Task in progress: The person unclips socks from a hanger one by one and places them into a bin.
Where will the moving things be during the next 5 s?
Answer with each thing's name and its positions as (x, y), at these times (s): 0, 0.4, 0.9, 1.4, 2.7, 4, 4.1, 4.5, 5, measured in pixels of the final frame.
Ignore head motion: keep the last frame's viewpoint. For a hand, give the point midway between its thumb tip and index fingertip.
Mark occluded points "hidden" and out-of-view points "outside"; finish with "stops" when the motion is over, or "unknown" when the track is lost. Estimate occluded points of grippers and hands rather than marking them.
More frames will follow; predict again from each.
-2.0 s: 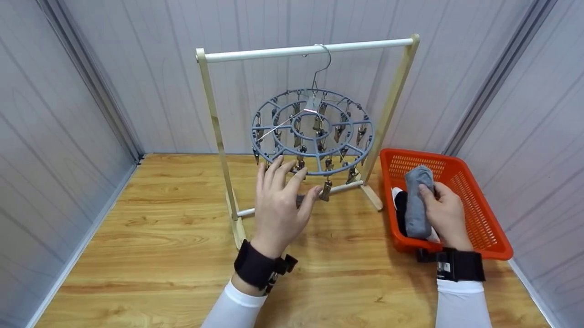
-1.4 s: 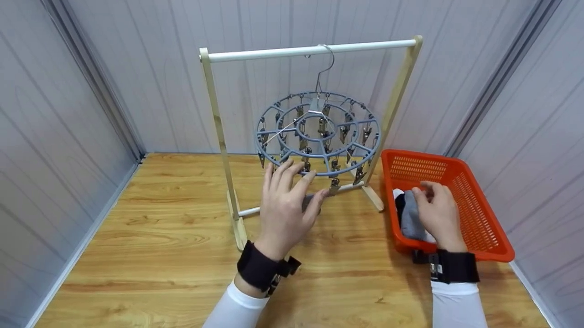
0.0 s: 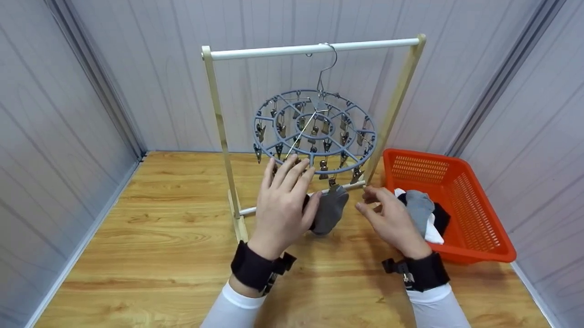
gray sock: (329, 210) (329, 210) (336, 214) (338, 220) (338, 231) (332, 231) stops
left hand: (315, 178) (319, 181) (324, 186) (329, 187) stops
right hand: (357, 195) (340, 203) (333, 207) (333, 213) (331, 224) stops

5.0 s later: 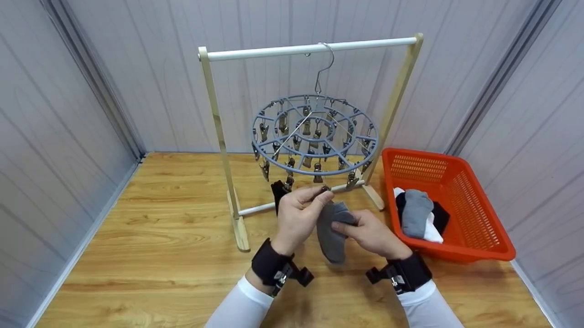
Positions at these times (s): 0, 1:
gray sock: (332, 232) (352, 223)
right hand: (329, 227) (349, 218)

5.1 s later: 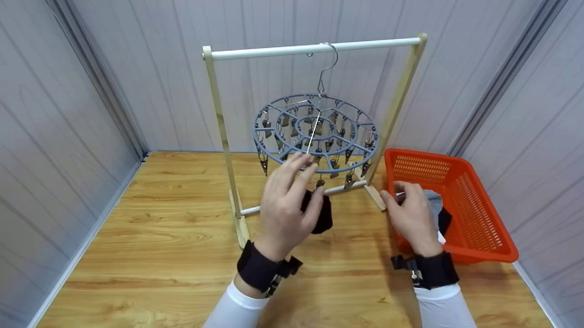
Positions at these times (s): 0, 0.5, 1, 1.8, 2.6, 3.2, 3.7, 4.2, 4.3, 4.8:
black sock: (321, 212) (321, 212) (321, 212) (339, 215) (342, 229) (339, 233) stops
left hand: (316, 175) (294, 170) (305, 174) (322, 182) (328, 186) stops
right hand: (385, 186) (362, 194) (344, 202) (334, 206) (331, 217) (328, 224) stops

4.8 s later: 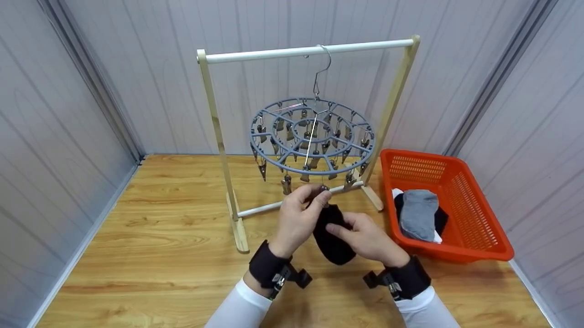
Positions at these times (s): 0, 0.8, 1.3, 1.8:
black sock: (333, 235) (333, 237) (337, 239) (349, 232)
right hand: (323, 225) (322, 225) (326, 227) (340, 222)

